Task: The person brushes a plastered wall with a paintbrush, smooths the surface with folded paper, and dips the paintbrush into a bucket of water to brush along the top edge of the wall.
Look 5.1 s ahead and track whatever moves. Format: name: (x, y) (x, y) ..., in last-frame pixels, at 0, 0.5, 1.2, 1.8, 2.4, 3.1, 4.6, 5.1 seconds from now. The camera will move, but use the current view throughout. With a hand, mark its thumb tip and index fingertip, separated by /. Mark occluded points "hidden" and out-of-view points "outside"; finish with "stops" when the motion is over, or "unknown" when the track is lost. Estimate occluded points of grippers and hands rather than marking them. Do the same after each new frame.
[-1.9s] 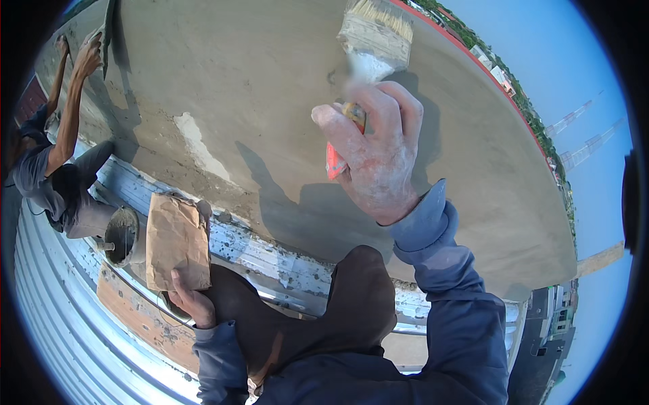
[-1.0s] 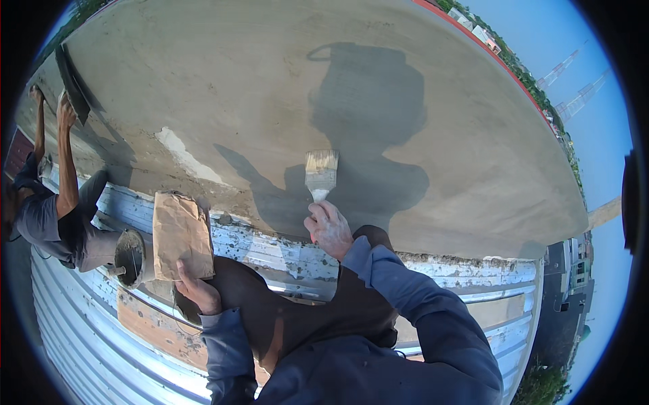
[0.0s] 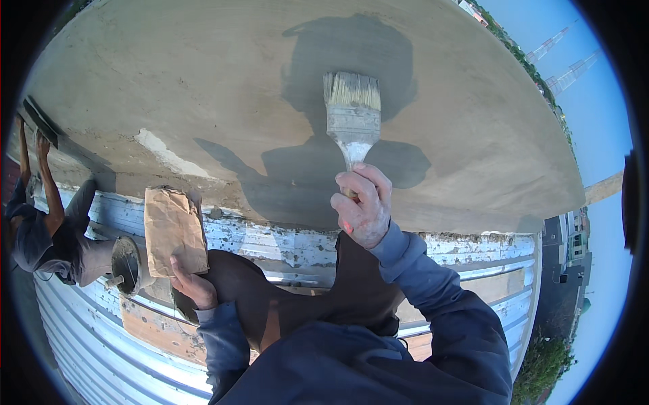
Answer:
paintbrush with red-tipped handle: (354, 148) (312, 187) (375, 129) (362, 165) (428, 132) (290, 206) hidden hidden
folded brown paper: (174, 232) (174, 235) (172, 230) (173, 227) (172, 226) (183, 230) (275, 197) (320, 212)
left hand: (185, 273)/(172, 257) (182, 272)/(170, 258) (181, 267)/(168, 252) (179, 264)/(169, 248) (180, 263)/(168, 247) (185, 256)/(184, 245) (251, 226)/(256, 214) (302, 216)/(303, 207)
right hand: (342, 202)/(337, 199) (308, 228)/(304, 224) (356, 190)/(354, 190) (351, 212)/(349, 210) (399, 192)/(399, 190) (297, 213)/(295, 211) (325, 211)/(308, 192) (313, 245)/(318, 209)

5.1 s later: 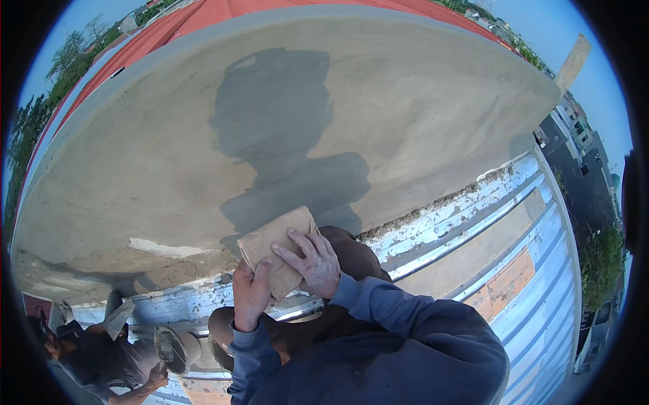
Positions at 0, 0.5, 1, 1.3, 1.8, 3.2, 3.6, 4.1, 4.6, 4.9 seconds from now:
folded brown paper: (281, 250) (385, 151) (372, 118) (375, 114) (303, 108) hidden (269, 152) (227, 90) (219, 155) (232, 159)
left hand: (264, 261)/(266, 253) (240, 288)/(231, 289) (227, 314)/(216, 312) (229, 311)/(218, 309) (231, 308)/(222, 307) (230, 305)/(224, 302) (233, 308)/(226, 305) (232, 305)/(227, 303) (230, 310)/(226, 307) (230, 312)/(226, 308)
right hand: (293, 278)/(276, 250) (364, 166)/(392, 151) (347, 135)/(376, 115) (349, 127)/(375, 101) (301, 136)/(307, 98) unknown

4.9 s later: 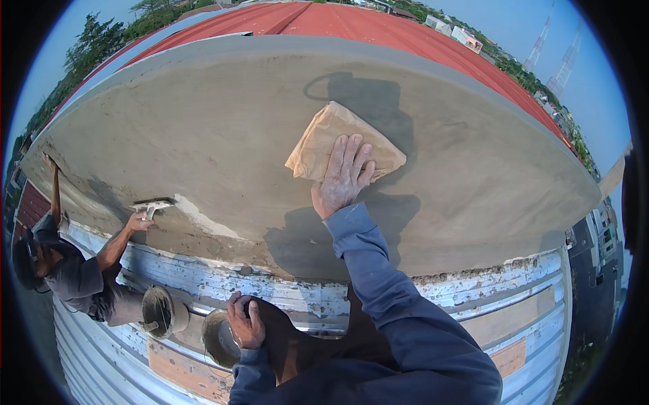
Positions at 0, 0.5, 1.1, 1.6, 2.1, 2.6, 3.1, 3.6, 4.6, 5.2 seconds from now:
folded brown paper: (323, 169) (341, 184) (344, 142) (303, 208) (304, 188) (281, 204) (301, 181) (273, 190) (326, 219) (445, 195)
left hand: (252, 305)/(248, 301) (252, 301)/(248, 296) (254, 305)/(250, 300) (253, 304)/(250, 299) (249, 310)/(246, 304) (250, 312)/(248, 306) (247, 313)/(247, 306) (250, 310)/(250, 304) (244, 304)/(248, 299) (239, 300)/(238, 296)

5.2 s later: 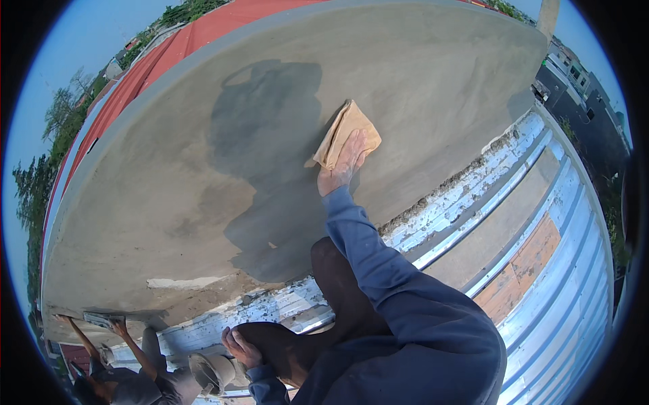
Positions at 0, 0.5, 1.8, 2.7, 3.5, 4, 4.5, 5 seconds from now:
folded brown paper: (347, 137) (398, 127) (398, 142) (361, 159) (332, 113) (352, 104) (302, 155) (298, 209)
left hand: (234, 334)/(236, 330) (232, 330)/(230, 329) (232, 345)/(229, 343) (238, 325)/(237, 324) (240, 327)/(238, 323) (243, 323)/(242, 319) (243, 328)/(243, 323) (245, 337)/(245, 331)
right hand: (320, 162)/(348, 139) (366, 138)/(394, 132) (378, 157)/(391, 153) (351, 167)/(371, 143) (327, 143)/(344, 105) (347, 136)/(362, 101) (312, 172)/(314, 141) (311, 213)/(288, 205)

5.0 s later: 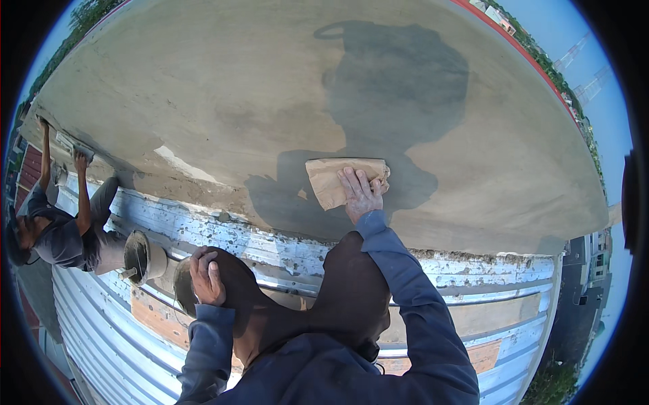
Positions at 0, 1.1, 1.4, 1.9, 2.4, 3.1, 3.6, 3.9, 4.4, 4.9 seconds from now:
folded brown paper: (346, 180) (359, 185) (339, 176) (336, 189) (291, 191) (292, 198) (352, 204) (372, 227) (418, 242) (338, 230)
left hand: (212, 264)/(213, 255) (204, 268)/(209, 257) (206, 269)/(211, 257) (205, 273)/(212, 260) (211, 291)/(221, 274) (206, 272)/(217, 259) (203, 264)/(214, 255) (204, 268)/(213, 257) (203, 280)/(209, 268) (189, 327)/(190, 314)
right hand: (352, 192)/(343, 171) (367, 197)/(356, 176) (350, 192)/(338, 168) (343, 196)/(327, 181) (300, 199)/(284, 187) (304, 195)/(296, 193) (360, 199)/(350, 197) (383, 225)/(377, 218) (407, 246)/(427, 235) (322, 236)/(342, 220)

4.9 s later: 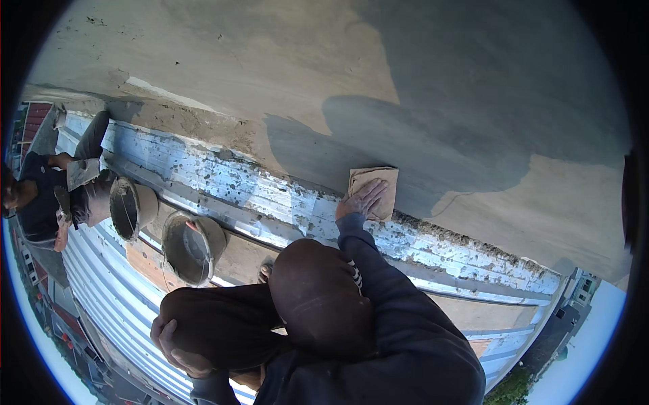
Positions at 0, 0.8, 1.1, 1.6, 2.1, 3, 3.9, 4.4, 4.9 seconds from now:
paintbrush with red-tipped handle: (195, 229) (195, 229) (195, 229) (195, 229) (195, 229) (176, 244) (254, 220) (319, 167) (273, 168)
folded brown paper: (372, 192) (324, 191) (352, 182) (269, 172) (84, 248) (78, 268) (83, 216) (99, 170) (127, 127)
left hand: (174, 354)/(174, 322) (173, 356)/(174, 324) (178, 342)/(180, 308) (214, 236)/(195, 206) (93, 282)/(96, 270) (89, 311)/(92, 294) (88, 270)/(91, 245) (108, 231)/(112, 209) (120, 198)/(125, 172)
right hand: (350, 194)/(381, 181) (316, 205)/(313, 184) (336, 202)/(334, 180) (279, 179)/(265, 166) (164, 212)/(171, 189) (179, 255)/(179, 252) (282, 210)/(275, 212) (335, 178)/(340, 173) (279, 179)/(282, 172)

